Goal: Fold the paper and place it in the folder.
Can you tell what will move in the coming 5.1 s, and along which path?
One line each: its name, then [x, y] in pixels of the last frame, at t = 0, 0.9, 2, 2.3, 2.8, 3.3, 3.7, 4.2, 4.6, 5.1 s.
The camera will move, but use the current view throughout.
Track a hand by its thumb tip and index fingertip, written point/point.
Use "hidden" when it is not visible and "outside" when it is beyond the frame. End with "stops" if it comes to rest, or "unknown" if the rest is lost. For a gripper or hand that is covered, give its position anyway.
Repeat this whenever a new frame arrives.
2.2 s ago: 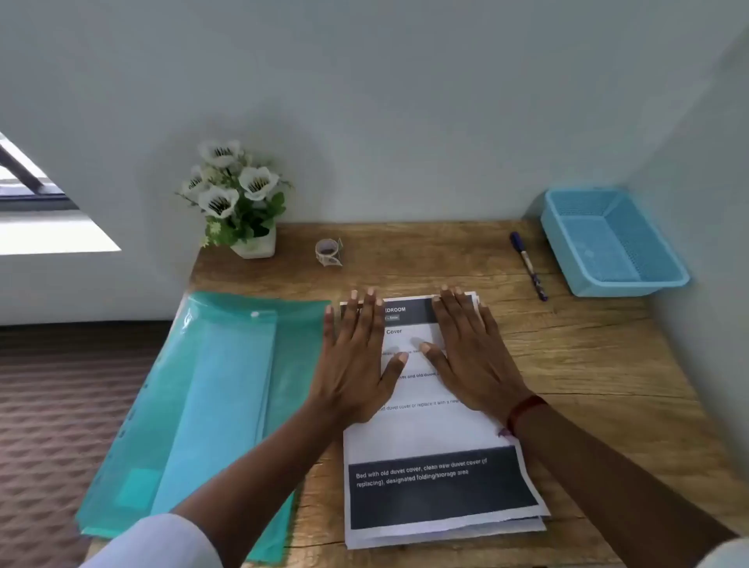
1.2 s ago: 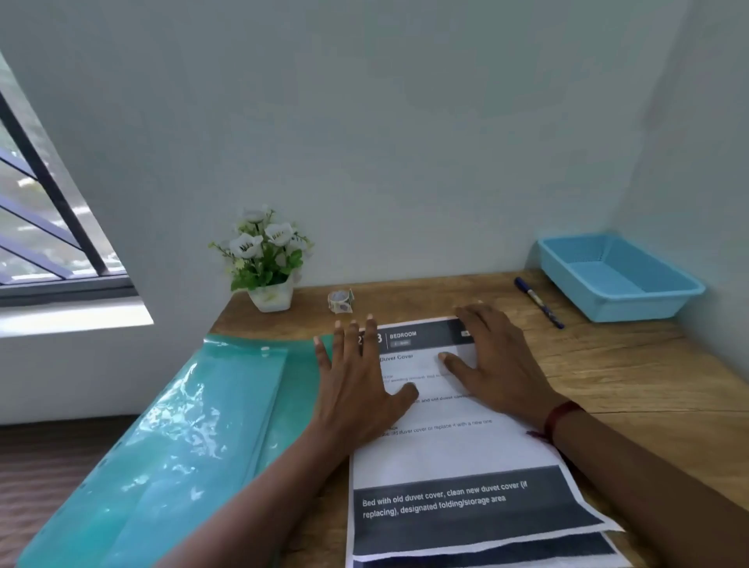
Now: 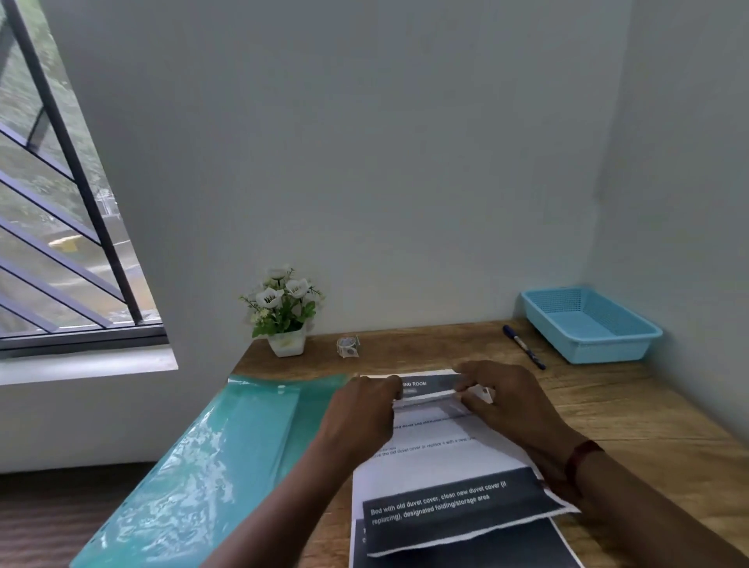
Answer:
printed sheet about duvet covers: [445, 463] [434, 471] [431, 457] [433, 460] [430, 442] [424, 441] [429, 437] [417, 450] [423, 449] [431, 447]
left hand: [380, 399]/[399, 388] [416, 442]/[408, 401] [406, 433]/[389, 394] [405, 436]/[392, 384] [383, 390]/[376, 355] [377, 414]/[390, 397] [383, 447]/[400, 407] [414, 458]/[407, 411] [410, 451]/[395, 405] [412, 450]/[383, 384]
right hand: [461, 396]/[457, 388] [414, 445]/[413, 402] [457, 419]/[453, 393] [455, 419]/[451, 381] [458, 383]/[450, 375] [464, 410]/[455, 397] [459, 442]/[453, 425] [420, 463]/[417, 411] [432, 450]/[431, 405] [450, 450]/[447, 396]

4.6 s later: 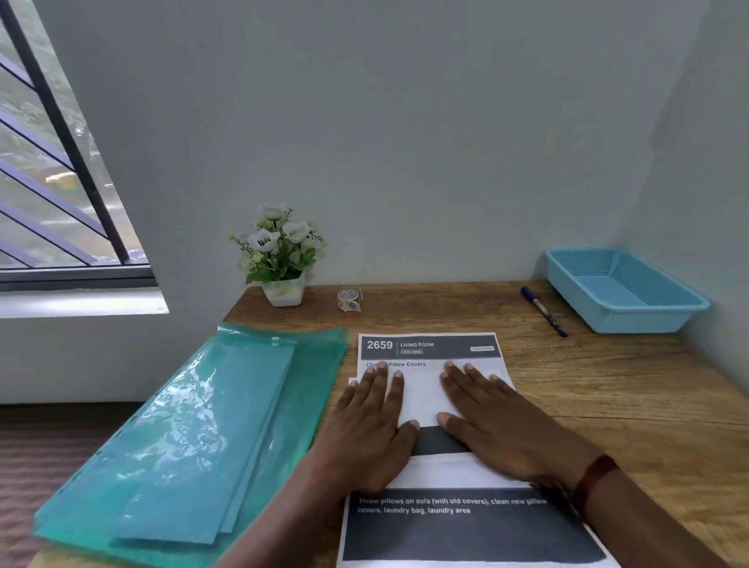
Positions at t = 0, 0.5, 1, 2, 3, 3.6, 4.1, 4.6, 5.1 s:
printed sheet about duvet covers: [426, 412] [436, 411] [440, 389] [427, 403] [435, 393] [364, 394] [471, 391] stops
translucent green plastic folder: [211, 436] [211, 436] [211, 436] [211, 436] [211, 436] [211, 436] [217, 422] [189, 415] [255, 408]
left hand: [415, 417]/[400, 366] [417, 416]/[388, 343] [394, 395]/[398, 348] [422, 419]/[421, 371] [424, 415]/[407, 358] [265, 387]/[236, 348] [253, 416]/[223, 377] [219, 449]/[175, 371] [217, 309]/[205, 311]
right hand: [440, 418]/[440, 368] [459, 419]/[458, 359] [472, 378]/[474, 342] [437, 422]/[434, 368] [455, 401]/[465, 345] [344, 398]/[328, 344] [299, 341]/[295, 333] [307, 296]/[291, 295] [397, 304]/[389, 296]

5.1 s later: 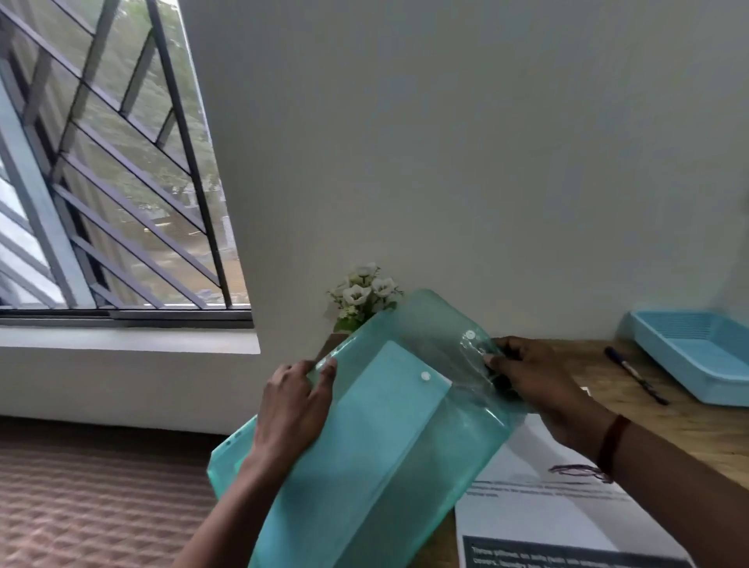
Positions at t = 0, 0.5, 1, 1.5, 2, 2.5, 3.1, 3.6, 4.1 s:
translucent green plastic folder: [369, 451] [441, 469] [442, 475] [437, 476] [437, 474] [437, 476] [435, 473] [434, 470] [436, 455]
long white envelope: hidden hidden hidden hidden hidden hidden [414, 475] [416, 468] [443, 434]
left hand: [334, 357]/[317, 358] [375, 358]/[377, 375] [377, 368]/[381, 387] [370, 373]/[373, 393] [366, 374]/[376, 387] [366, 373]/[375, 390] [367, 374]/[373, 388] [367, 375]/[372, 392] [364, 370]/[371, 378]
right hand: [491, 362]/[483, 353] [561, 405]/[534, 394] [511, 405]/[506, 401] [508, 416]/[494, 404] [501, 405]/[492, 405] [490, 383]/[485, 398] [482, 396]/[473, 385] [479, 392]/[489, 387] [514, 336]/[524, 346]

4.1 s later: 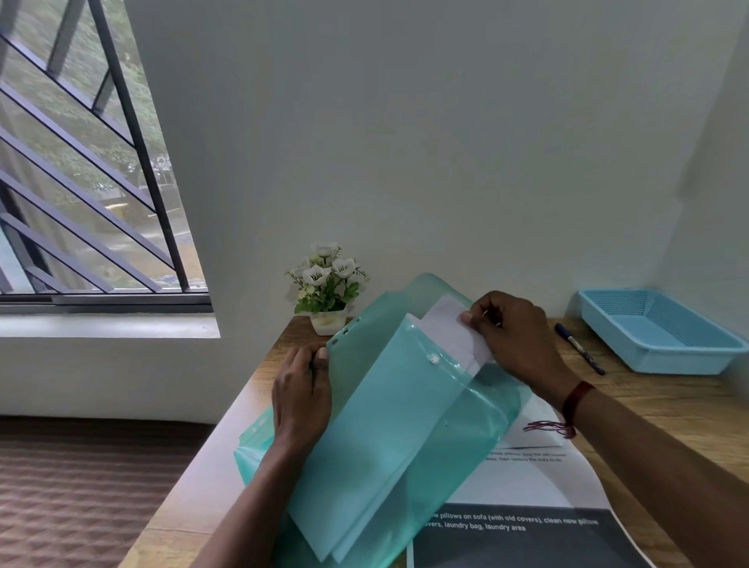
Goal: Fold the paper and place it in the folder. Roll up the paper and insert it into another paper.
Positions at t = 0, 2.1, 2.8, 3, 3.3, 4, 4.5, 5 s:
translucent green plastic folder: [386, 427] hidden hidden hidden [291, 461] [285, 423] stops
long white envelope: [396, 408] hidden hidden hidden [532, 365] [413, 357] [413, 363] [414, 379]

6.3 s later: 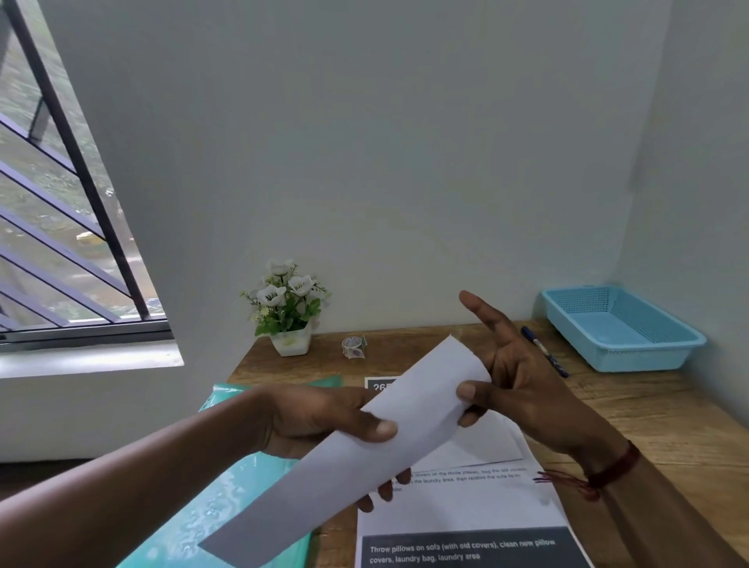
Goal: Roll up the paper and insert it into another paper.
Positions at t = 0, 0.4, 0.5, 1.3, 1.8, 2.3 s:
printed sheet about duvet covers: [468, 446] [468, 446] [468, 446] [468, 446] [468, 446] [430, 455]
long white envelope: [357, 454] [347, 445] [345, 448] [363, 442] [364, 439] [360, 436]
left hand: [394, 427]/[434, 432] [402, 400]/[442, 422] [402, 406]/[443, 428] [412, 457]/[447, 415] [410, 453]/[445, 412] [411, 461]/[429, 407]
right hand: [455, 389]/[464, 292] [455, 401]/[468, 291] [451, 423]/[457, 295] [456, 418]/[466, 360] [455, 428]/[460, 381] [421, 433]/[406, 401]

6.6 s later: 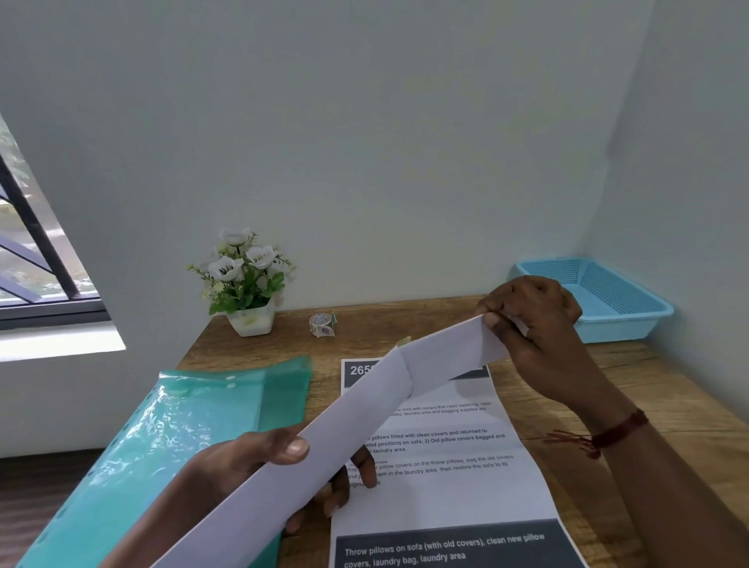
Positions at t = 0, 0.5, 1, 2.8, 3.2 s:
right hand: [492, 312]/[479, 314] [446, 331]/[429, 307] unknown

